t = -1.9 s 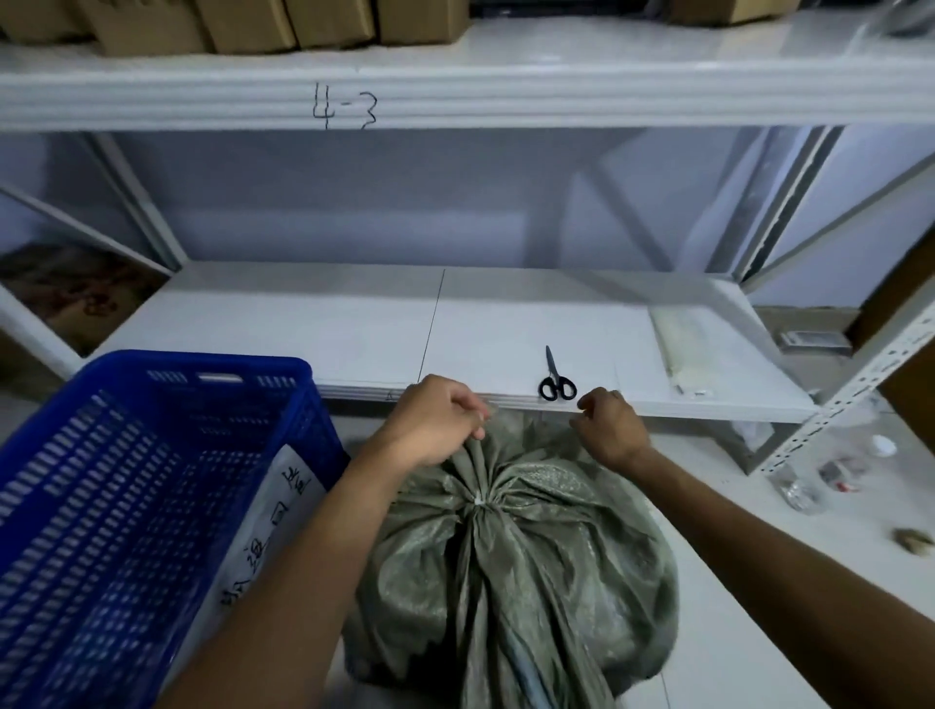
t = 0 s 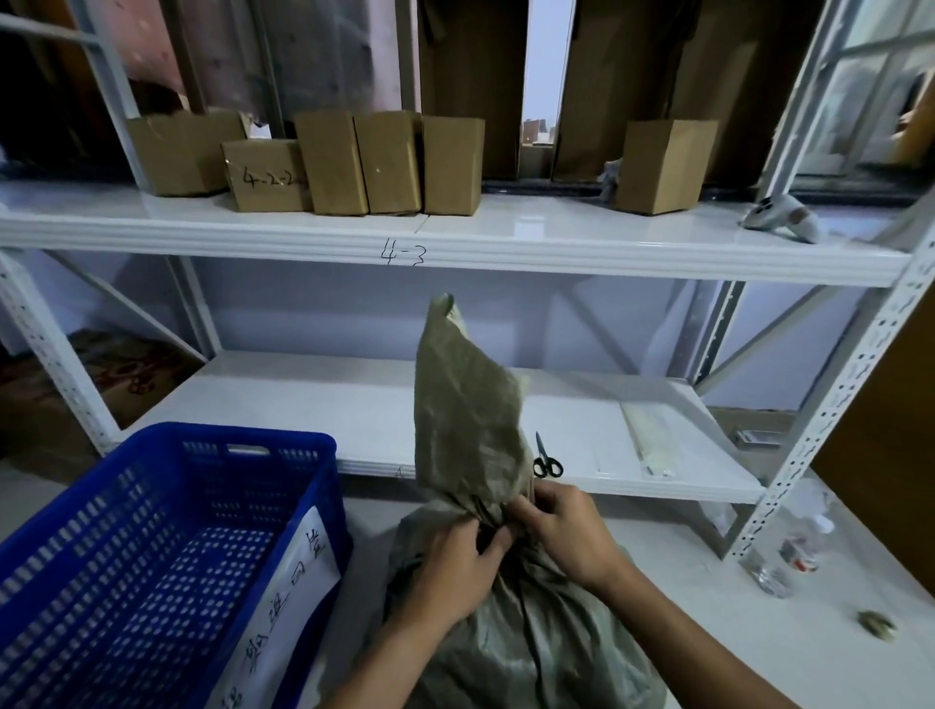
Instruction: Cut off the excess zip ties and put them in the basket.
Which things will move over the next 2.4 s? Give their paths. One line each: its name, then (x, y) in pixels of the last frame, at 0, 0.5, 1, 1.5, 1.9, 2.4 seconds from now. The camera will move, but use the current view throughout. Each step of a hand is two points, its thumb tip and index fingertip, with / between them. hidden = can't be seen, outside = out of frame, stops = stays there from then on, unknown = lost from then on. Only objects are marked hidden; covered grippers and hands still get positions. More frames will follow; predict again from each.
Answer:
green woven sack tied at the neck: (511, 599) (498, 590) (496, 576) (494, 531) (502, 493) (509, 469)
left hand: (508, 523)/(500, 528) (488, 479)/(475, 512) (514, 461)/(495, 467) (518, 414)/(492, 417) (522, 372)/(479, 396) (489, 337)/(470, 397)
right hand: (506, 492)/(527, 521) (487, 509)/(501, 501) (486, 501)/(518, 508) (471, 455)/(496, 472) (485, 462)/(498, 471) (503, 457)/(521, 476)

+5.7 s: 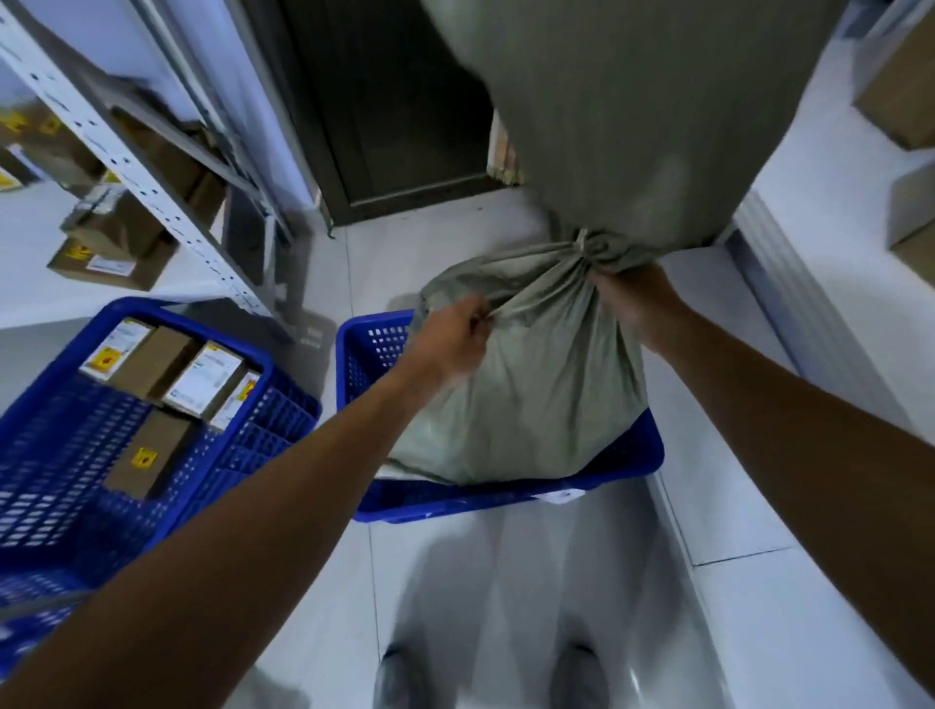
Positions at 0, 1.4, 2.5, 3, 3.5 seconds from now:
green woven sack tied at the neck: (533, 344) (497, 396) (486, 407) (503, 434) (506, 429)
left hand: (488, 317)/(488, 328) (449, 370)/(451, 355) (438, 384)/(433, 373) (480, 499)/(452, 419) (469, 527)/(471, 478)
right hand: (590, 261)/(591, 262) (523, 335)/(520, 319) (495, 362)/(510, 327) (511, 409)/(525, 353) (506, 506)/(497, 485)

